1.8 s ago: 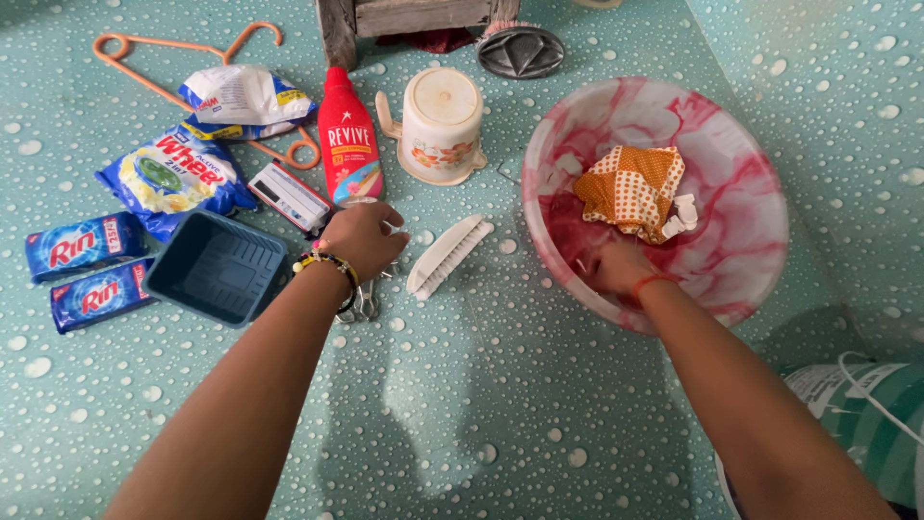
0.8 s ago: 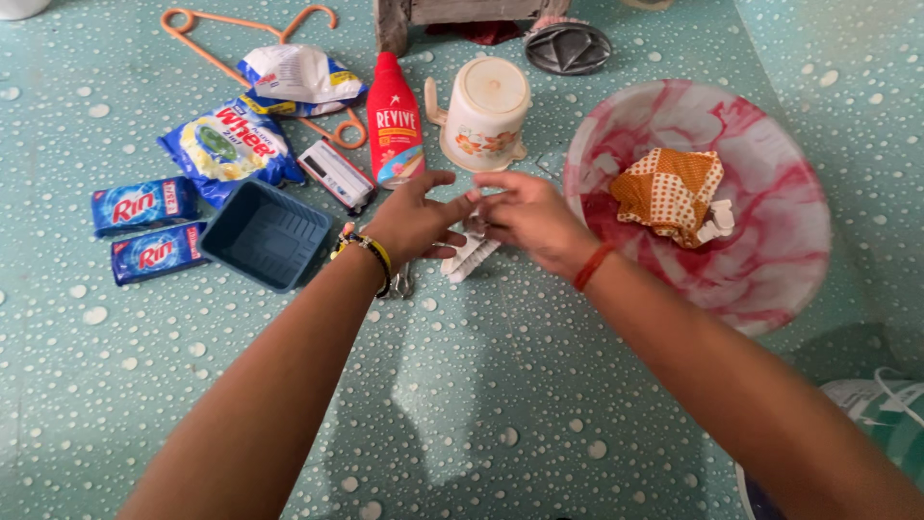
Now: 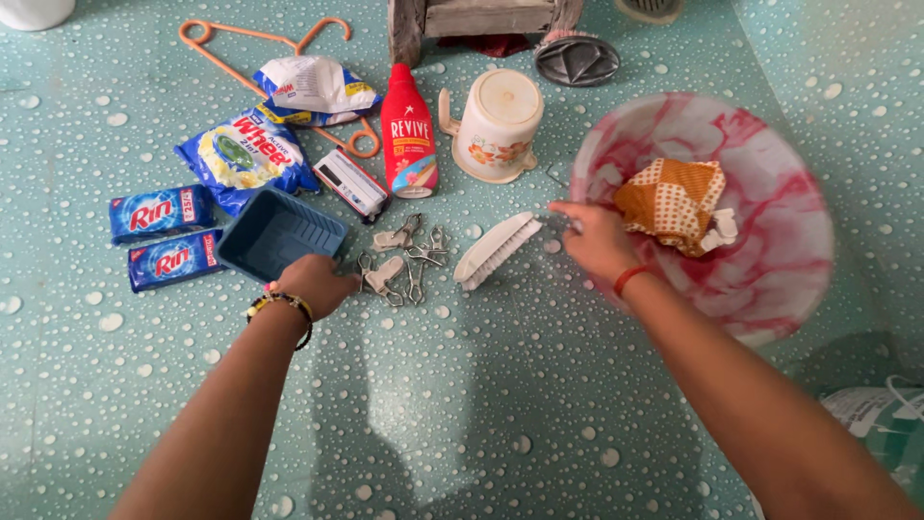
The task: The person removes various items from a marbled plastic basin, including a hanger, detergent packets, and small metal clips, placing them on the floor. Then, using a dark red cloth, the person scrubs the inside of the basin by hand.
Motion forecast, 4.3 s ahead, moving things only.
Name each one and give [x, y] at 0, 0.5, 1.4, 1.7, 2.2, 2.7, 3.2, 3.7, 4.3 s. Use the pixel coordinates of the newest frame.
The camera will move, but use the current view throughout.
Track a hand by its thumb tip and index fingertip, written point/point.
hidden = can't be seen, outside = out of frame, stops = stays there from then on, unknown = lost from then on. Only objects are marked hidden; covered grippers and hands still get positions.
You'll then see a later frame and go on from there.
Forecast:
red and white marbled plastic basin: [702, 217] [622, 247] stops
orange and white patterned cloth: [671, 202] [671, 202] [671, 202] [671, 202] [671, 202] [671, 202] [671, 202] [671, 202] [606, 211]
white clothes clip: [713, 240] [713, 240] [653, 259] [566, 204] [425, 214] [400, 215] hidden hidden hidden
white clothes clip: [725, 222] [725, 222] [725, 222] [725, 222] [725, 222] [658, 257] [543, 211] [401, 212] [421, 210]
left hand: [359, 282]/[332, 281] [456, 234]/[439, 213] [509, 253]/[507, 226] [561, 248]/[553, 193] [414, 222]/[411, 184] [385, 229]/[392, 213] [441, 206]/[432, 202] [408, 219]/[389, 228] [427, 224]/[412, 214]
right hand: [567, 234]/[549, 207] [514, 245]/[505, 218] [641, 273]/[650, 273] [568, 212]/[556, 216] [666, 275]/[655, 261] [658, 267]/[664, 259] [566, 206]/[557, 202] [537, 208]/[529, 201] [600, 253]/[623, 204]

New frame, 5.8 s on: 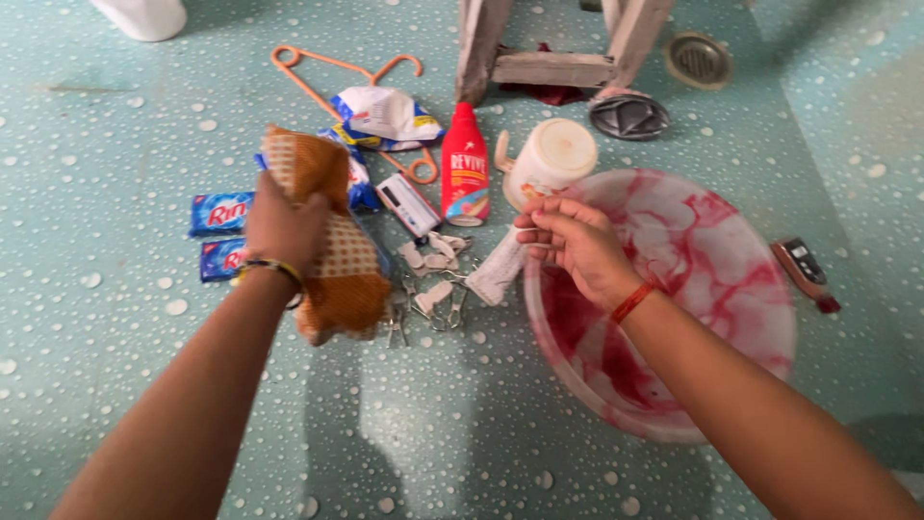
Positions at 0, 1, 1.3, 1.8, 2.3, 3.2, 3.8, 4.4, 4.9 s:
red and white marbled plastic basin: [660, 303] [656, 310] [653, 309] [665, 271] [528, 179] [397, 187] [390, 196] stops
orange and white patterned cloth: [326, 238] [192, 268] stops
left hand: [319, 195]/[285, 182] [434, 256]/[425, 240] [527, 279]/[522, 245] [582, 257]/[552, 227] [404, 185]/[373, 158] [430, 234]/[420, 219] [494, 132]/[485, 109] [503, 40]/[480, 20] [478, 28]/[450, 48]
right hand: [543, 217]/[530, 211] [610, 201]/[621, 175] [746, 286]/[791, 241] [791, 298]/[785, 280] [689, 225]/[687, 190] [522, 220]/[516, 216] [630, 138]/[630, 135] [593, 108]/[590, 105] [564, 118]/[553, 93]

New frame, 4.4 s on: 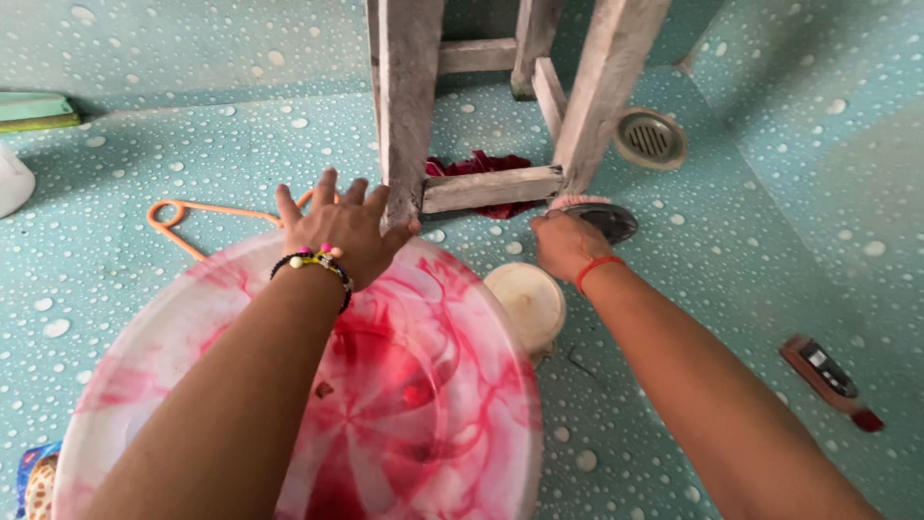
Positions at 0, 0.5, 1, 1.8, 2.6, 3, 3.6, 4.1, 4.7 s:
red and white marbled plastic basin: [310, 412] [310, 412] [310, 412] [310, 412] [310, 412] [310, 412] [320, 409] [334, 399] outside
dark red cloth: [481, 176] [481, 176] [481, 176] [485, 185] [590, 279] [610, 342] [661, 460] [658, 466] [887, 401]
left hand: [414, 222]/[382, 191] [378, 209]/[351, 227] [351, 193]/[335, 207] [347, 204]/[341, 200] [457, 431]/[436, 397] outside/[476, 467] outside outside outside
right hand: [545, 241]/[540, 234] [513, 248]/[495, 219] [515, 253]/[482, 220] [502, 258]/[492, 236] [676, 238]/[689, 231] [702, 385]/[703, 385] [720, 511]/[682, 458] [700, 458]/[689, 447] outside

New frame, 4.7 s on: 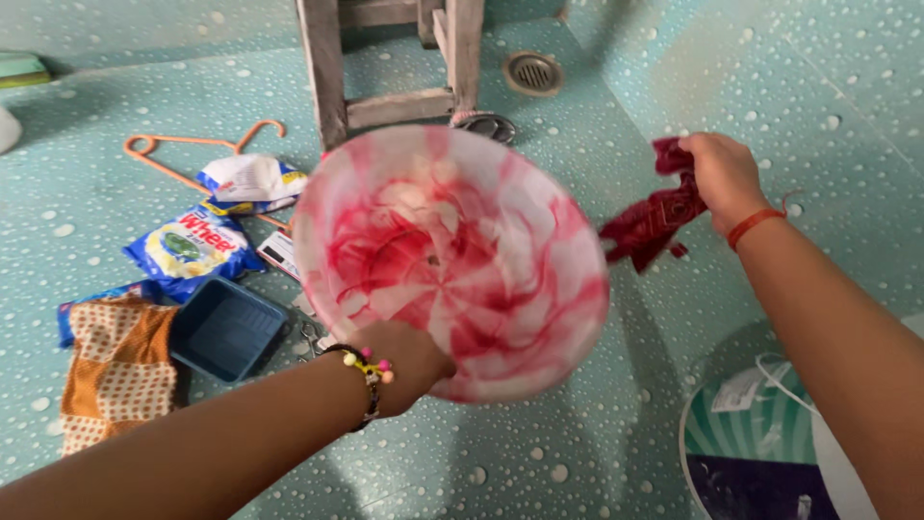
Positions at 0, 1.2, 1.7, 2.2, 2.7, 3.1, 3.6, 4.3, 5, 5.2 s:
red and white marbled plastic basin: [449, 263] [466, 364] [478, 342] [404, 366] [399, 359] [399, 359] [399, 359] [399, 359] [519, 281] [517, 274]
dark red cloth: [654, 214] [600, 319] [582, 225] [558, 272] [583, 230] [560, 225] [530, 204] [533, 262] [504, 292] [507, 291]
left hand: [417, 374]/[446, 375] [357, 291]/[380, 260] [367, 302]/[364, 279] [327, 273]/[351, 248] [404, 262]/[409, 236] [521, 234]/[501, 201] [478, 191]/[478, 207] [344, 284]/[321, 243] [421, 276]/[403, 249] [424, 274]/[407, 248]
right hand: [688, 142]/[674, 148] [566, 296]/[580, 289] [575, 188]/[585, 177] [581, 210]/[580, 198] [642, 191]/[638, 178] [584, 180]/[572, 171] [604, 179]/[595, 194] [543, 211]/[530, 215] [515, 316]/[513, 280] [482, 324]/[499, 289]

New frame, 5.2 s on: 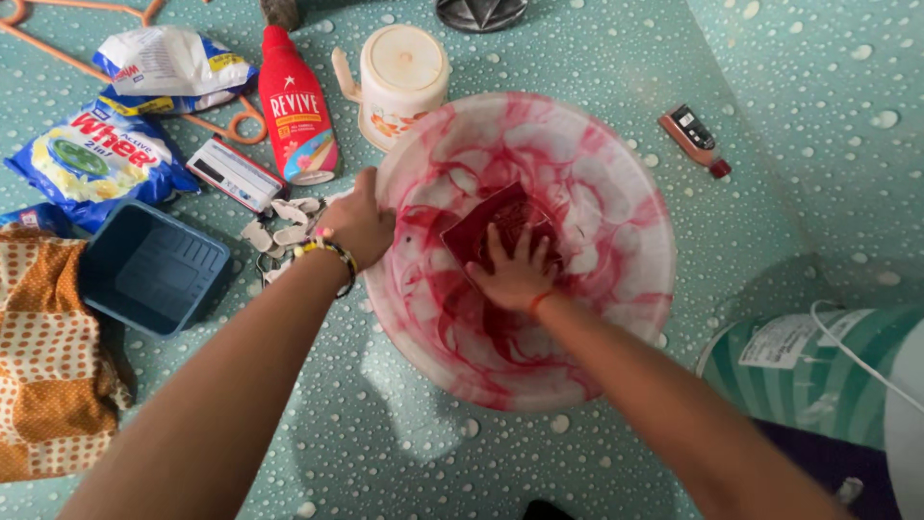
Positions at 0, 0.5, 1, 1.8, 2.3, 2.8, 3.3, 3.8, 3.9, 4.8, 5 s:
red and white marbled plastic basin: [517, 251] [492, 226] [505, 218] [489, 236] [478, 226] [500, 198] [510, 208] [535, 219] [535, 222] [509, 209] [511, 200]
dark red cloth: [498, 234] [502, 218] [403, 97] [427, 310] [411, 235] [432, 242] [582, 171] [566, 346] [530, 354] [518, 157] [436, 177]
left hand: [392, 213]/[369, 176] [383, 204]/[369, 165] [420, 169]/[421, 142] [374, 197]/[358, 154] [380, 243]/[356, 221] [410, 170]/[396, 140] [414, 174]/[402, 144] [408, 178]/[391, 158] [407, 181]/[390, 160] [409, 175]/[402, 147] [408, 177]/[401, 148]
right hand: [466, 271]/[489, 224] [515, 260]/[493, 231] [442, 142]/[412, 106] [482, 354]/[437, 348] [440, 264]/[405, 259] [450, 285]/[446, 279] [539, 201]/[543, 199] [545, 337]/[552, 326] [510, 345]/[509, 344] [503, 173]/[526, 150] [440, 185]/[440, 172]

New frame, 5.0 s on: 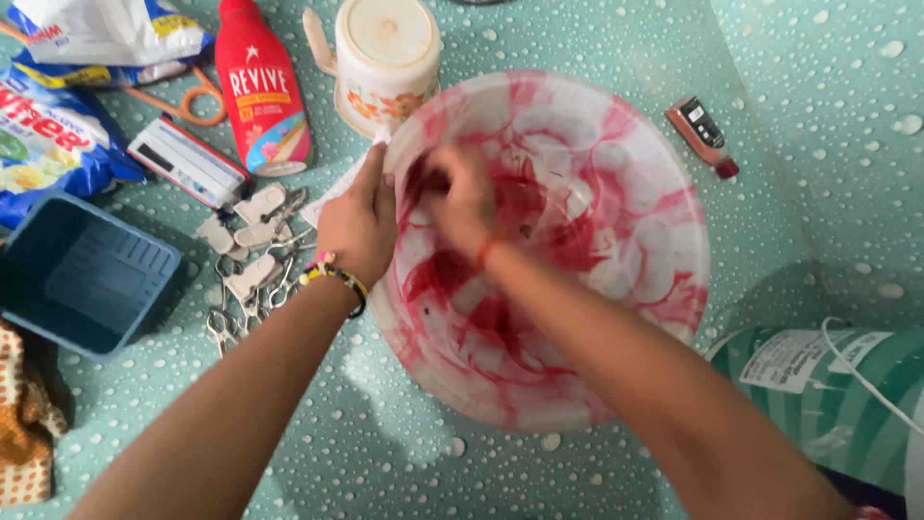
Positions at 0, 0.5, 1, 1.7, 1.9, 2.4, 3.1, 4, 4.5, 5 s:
red and white marbled plastic basin: [537, 250] [531, 265] [538, 260] [536, 260] [528, 279] [535, 279] [531, 272] [527, 273] [537, 286] [539, 247]
dark red cloth: [423, 178] [419, 180] [450, 134] [585, 146] [475, 131] [588, 231] [462, 130] [545, 96] [584, 116] [427, 94]
left hand: [390, 181]/[382, 144] [387, 178]/[384, 152] [385, 171]/[382, 147] [405, 171]/[394, 138] [414, 180]/[398, 138] [414, 182]/[403, 138] [392, 167]/[389, 152] [396, 195]/[386, 148] [416, 195]/[392, 179] [406, 170]/[393, 150]
right hand: [428, 187]/[429, 173] [434, 190]/[424, 164] [449, 151]/[458, 122] [554, 189]/[558, 177] [487, 193]/[495, 184] [585, 257]/[574, 234] [447, 145]/[469, 118] [551, 114]/[552, 78] [582, 135]/[591, 109] [436, 123]/[395, 93]

